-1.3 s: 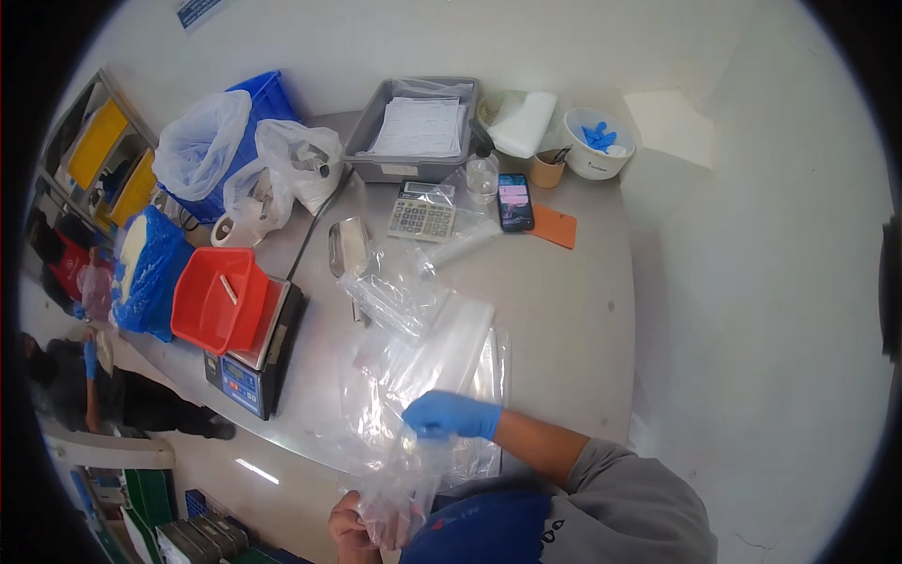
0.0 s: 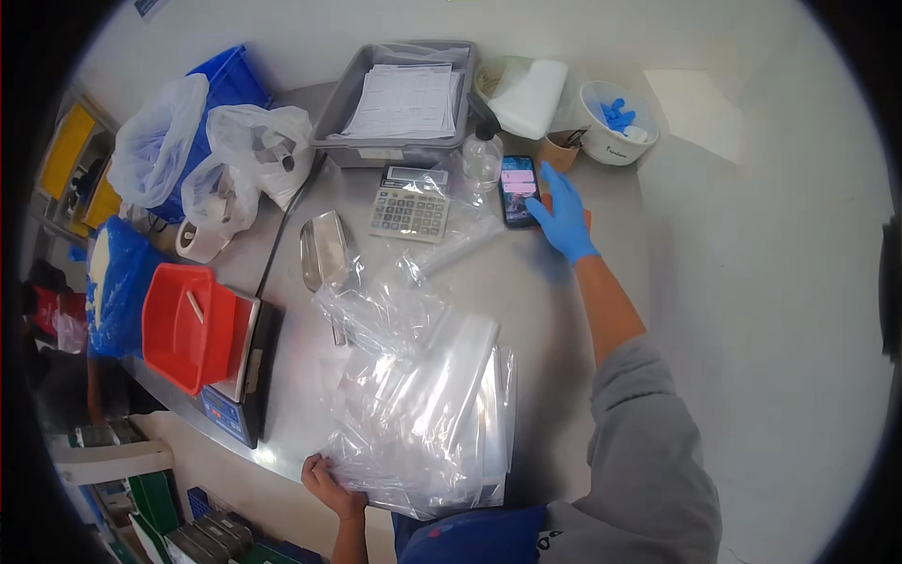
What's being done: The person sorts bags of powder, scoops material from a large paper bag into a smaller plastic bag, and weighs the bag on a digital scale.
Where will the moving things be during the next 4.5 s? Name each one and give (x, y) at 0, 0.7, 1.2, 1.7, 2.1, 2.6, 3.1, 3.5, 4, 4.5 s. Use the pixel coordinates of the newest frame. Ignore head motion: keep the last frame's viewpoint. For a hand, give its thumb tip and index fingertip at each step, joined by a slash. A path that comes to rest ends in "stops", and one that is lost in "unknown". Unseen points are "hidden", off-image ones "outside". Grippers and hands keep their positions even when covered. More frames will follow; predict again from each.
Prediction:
right hand: (532, 204)/(551, 168) (514, 193)/(533, 157) (516, 194)/(535, 159) (507, 219)/(535, 185) (509, 231)/(535, 194) (517, 197)/(538, 156) stops

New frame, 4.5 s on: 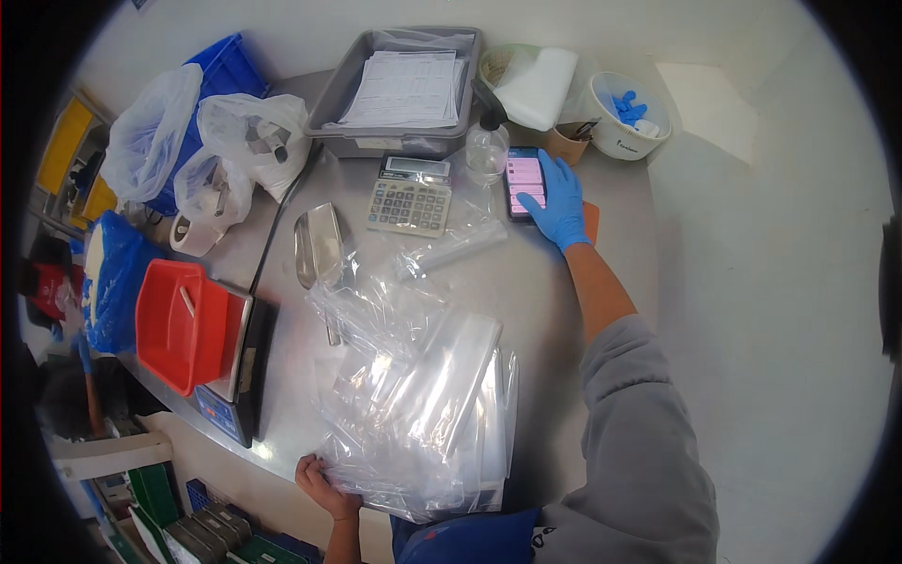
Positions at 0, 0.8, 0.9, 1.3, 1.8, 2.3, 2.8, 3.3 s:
clear plastic bag: (385, 458) (385, 458) (385, 457) (386, 458) (383, 457) (393, 492) (402, 518) (412, 517)
flat orange card: (585, 220) (631, 248) (634, 237) (605, 182) stops
left hand: (338, 470)/(325, 466) (337, 469)/(325, 465) (338, 469)/(325, 465) (337, 470)/(325, 466) (333, 471)/(324, 464) (352, 477)/(343, 474) (352, 496)/(352, 497) (386, 551)/(333, 497)
right hand: (522, 194)/(545, 154) (592, 265)/(627, 247) (594, 250)/(630, 233) (591, 221)/(626, 200) (578, 313)/(612, 286) (431, 500)/(422, 466) (470, 527)/(441, 505) (474, 481)/(460, 455)

